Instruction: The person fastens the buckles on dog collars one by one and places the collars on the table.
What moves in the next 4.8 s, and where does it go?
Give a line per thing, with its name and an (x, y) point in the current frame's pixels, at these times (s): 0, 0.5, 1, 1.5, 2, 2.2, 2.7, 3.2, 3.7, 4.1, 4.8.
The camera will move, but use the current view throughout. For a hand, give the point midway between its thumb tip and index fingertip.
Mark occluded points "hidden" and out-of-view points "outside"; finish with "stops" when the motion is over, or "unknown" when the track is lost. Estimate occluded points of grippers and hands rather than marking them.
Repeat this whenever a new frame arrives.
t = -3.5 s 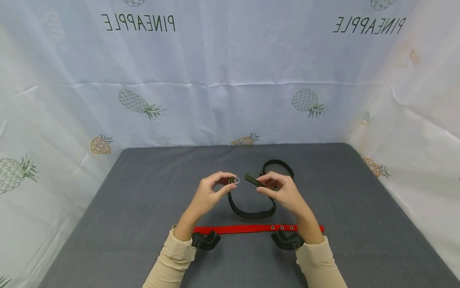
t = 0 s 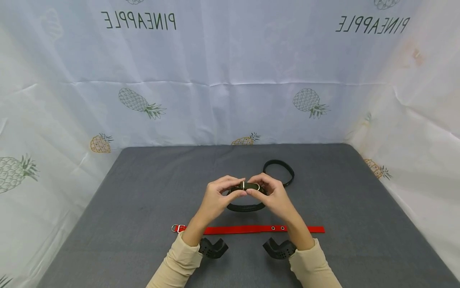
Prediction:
left hand: (245, 188) (244, 188) (246, 188) (244, 185) (235, 177) (230, 175) (241, 180) (243, 186) (245, 188) (242, 186) (245, 190)
right hand: (247, 190) (247, 189) (246, 189) (246, 188) (250, 185) (250, 185) (250, 183) (244, 184) (248, 184) (256, 179) (254, 189)

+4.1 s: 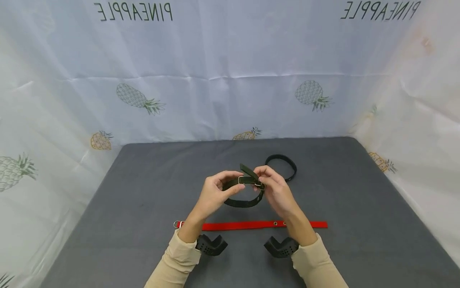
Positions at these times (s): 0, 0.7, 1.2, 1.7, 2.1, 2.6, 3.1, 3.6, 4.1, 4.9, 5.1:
olive green dog collar: (244, 190) (241, 189) (243, 190) (239, 187) (237, 183) (238, 177) (236, 170) (239, 163) (240, 161) (236, 164) (236, 165)
left hand: (243, 183) (246, 187) (247, 186) (237, 180) (228, 176) (226, 174) (212, 172) (205, 179) (198, 185) (191, 190) (189, 190)
right hand: (257, 176) (255, 186) (252, 183) (254, 186) (258, 186) (252, 183) (251, 177) (250, 172) (247, 171) (242, 172) (241, 174)

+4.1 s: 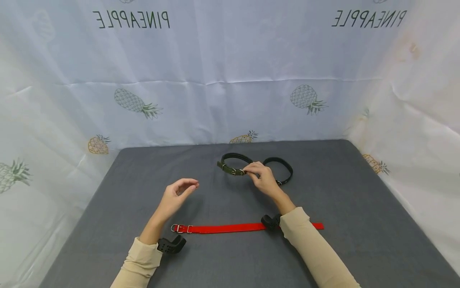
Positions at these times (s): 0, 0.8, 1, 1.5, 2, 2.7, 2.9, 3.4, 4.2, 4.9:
red dog collar: (247, 227) (247, 227) (247, 227) (247, 227) (247, 227) (247, 227) (247, 227) (247, 228) (247, 220) (248, 189)
left hand: (195, 187) (188, 192) (187, 193) (188, 194) (189, 198) (185, 216) (186, 224) (187, 235) (185, 223) (184, 190)
right hand: (244, 173) (238, 174) (237, 177) (235, 179) (246, 181) (291, 205) (301, 216) (306, 229) (307, 221) (310, 189)

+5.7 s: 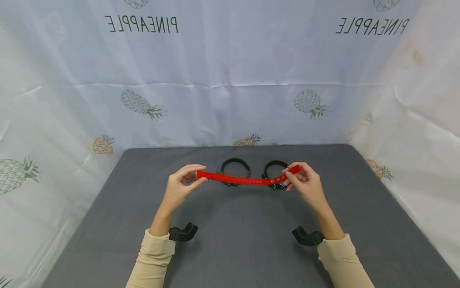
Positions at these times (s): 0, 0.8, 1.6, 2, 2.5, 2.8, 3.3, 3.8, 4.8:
red dog collar: (246, 182) (244, 189) (245, 191) (245, 194) (244, 195) (239, 189) (238, 186) (240, 191) (242, 189)
left hand: (203, 177) (227, 179) (233, 181) (239, 188) (243, 192) (244, 190) (245, 189) (242, 187) (242, 185)
right hand: (288, 174) (259, 183) (249, 187) (246, 189) (245, 188) (246, 190) (251, 188) (244, 184) (243, 186)

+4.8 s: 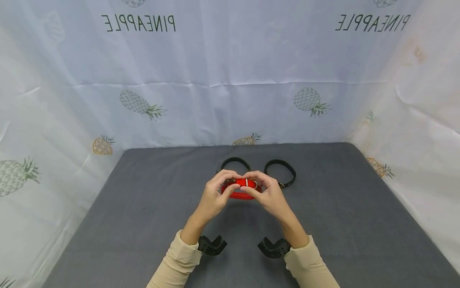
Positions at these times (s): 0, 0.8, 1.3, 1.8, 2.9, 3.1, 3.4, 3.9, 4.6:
left hand: (241, 185) (237, 182) (231, 178) (228, 174) (240, 184) stops

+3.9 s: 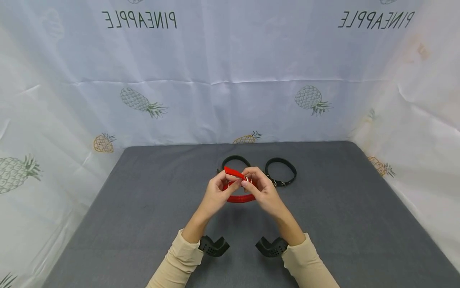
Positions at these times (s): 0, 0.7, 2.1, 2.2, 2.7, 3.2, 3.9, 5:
right hand: (241, 180) (243, 180) (249, 182) (252, 182) (253, 184) (250, 186) (252, 177) (253, 185)

